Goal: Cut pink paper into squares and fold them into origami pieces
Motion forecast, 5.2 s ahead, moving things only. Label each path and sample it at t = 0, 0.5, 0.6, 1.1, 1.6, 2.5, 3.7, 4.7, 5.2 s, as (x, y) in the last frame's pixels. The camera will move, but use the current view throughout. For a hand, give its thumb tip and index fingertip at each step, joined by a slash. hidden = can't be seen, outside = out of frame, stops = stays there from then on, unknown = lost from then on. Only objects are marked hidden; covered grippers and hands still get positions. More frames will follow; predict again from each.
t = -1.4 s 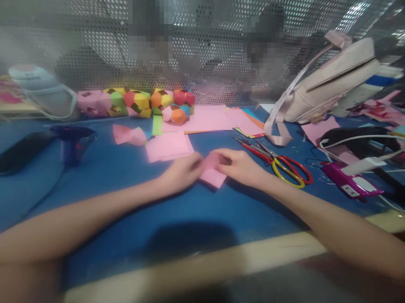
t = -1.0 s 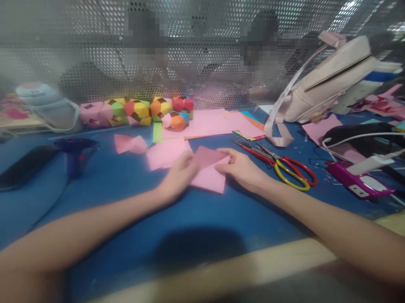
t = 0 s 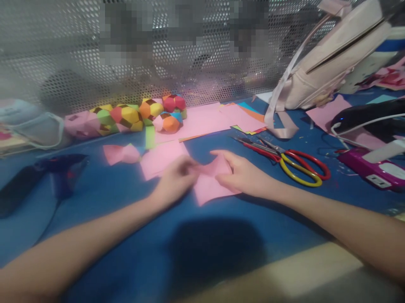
folded pink origami paper: (213, 180) (209, 185) (209, 187) (206, 193) (210, 172) (215, 187) (212, 192) stops
left hand: (197, 173)/(198, 166) (194, 179)/(203, 176) (194, 180)/(206, 176) (194, 183)/(201, 181) (199, 169)/(193, 155) (203, 176)/(208, 170) (208, 180)/(209, 186) (207, 187)/(216, 186) (212, 181)/(213, 187)
right hand: (221, 176)/(209, 154) (218, 180)/(202, 165) (217, 181)/(202, 166) (216, 187)/(201, 179) (219, 168)/(216, 165) (219, 170)/(214, 172) (216, 178)/(216, 183) (224, 184)/(211, 188) (219, 184)/(209, 187)

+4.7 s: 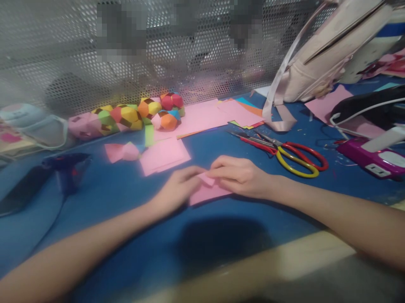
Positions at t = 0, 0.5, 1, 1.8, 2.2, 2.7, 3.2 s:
left hand: (203, 181)/(212, 180) (207, 175)/(209, 181) (199, 179)/(209, 176) (207, 171)/(207, 178) (205, 173)/(205, 177) (204, 175)/(204, 181) (203, 182)/(209, 178)
right hand: (218, 178)/(206, 181) (213, 178)/(204, 180) (210, 174)/(210, 178) (209, 176)/(204, 168) (212, 172)/(207, 176) (213, 173)/(206, 178) (210, 176)/(210, 182)

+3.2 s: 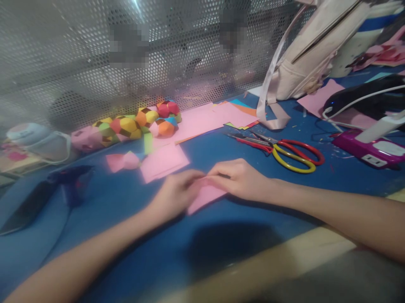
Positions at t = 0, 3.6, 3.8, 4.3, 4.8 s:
folded pink origami paper: (205, 194) (183, 170) (183, 168) (188, 178) (187, 178)
left hand: (202, 186)/(208, 181) (180, 169)/(179, 171) (180, 170)/(180, 172) (184, 171)/(186, 171) (180, 170)/(183, 175)
right hand: (208, 179)/(209, 185) (184, 166)/(185, 168) (188, 165)/(190, 170) (186, 165)/(183, 165) (189, 166)/(180, 172)

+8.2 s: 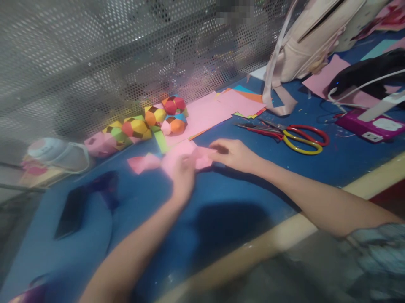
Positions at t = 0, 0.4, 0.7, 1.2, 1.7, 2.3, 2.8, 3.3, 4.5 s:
folded pink origami paper: (202, 157) (204, 166) (204, 168) (205, 167) (206, 169) (207, 171) stops
right hand: (210, 155)/(208, 153) (210, 157)/(214, 161) (212, 160)/(213, 164) (206, 160)/(207, 160) (205, 161)/(207, 164) stops

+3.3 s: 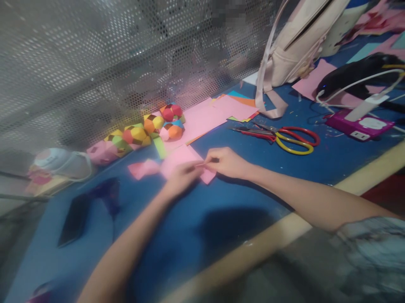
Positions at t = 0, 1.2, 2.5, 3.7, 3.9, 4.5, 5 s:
left hand: (203, 170)/(205, 164) (198, 165)/(202, 167) (197, 166)/(201, 168) (200, 169)/(202, 172) (202, 170)/(204, 171) stops

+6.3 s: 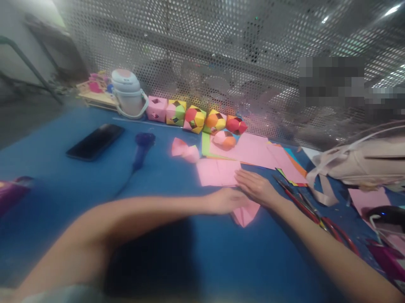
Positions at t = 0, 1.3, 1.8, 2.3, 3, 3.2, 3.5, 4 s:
folded pink origami paper: (246, 212) (214, 149) (213, 143) (212, 136) hidden hidden hidden hidden
pink paper square: (221, 172) (244, 174) (250, 174) (268, 206) stops
pink paper square: hidden (214, 171) (214, 171) (228, 171) (273, 182) (255, 178) (240, 175) (231, 188)
left hand: (248, 202)/(246, 214) (216, 140)/(216, 144) unknown
right hand: (238, 185)/(232, 181) (247, 186)/(247, 189) (219, 182)/(216, 173) (243, 183)/(239, 183) (278, 163)/(264, 163) (268, 164)/(256, 162) (261, 157)/(250, 148) (236, 181)/(238, 182)

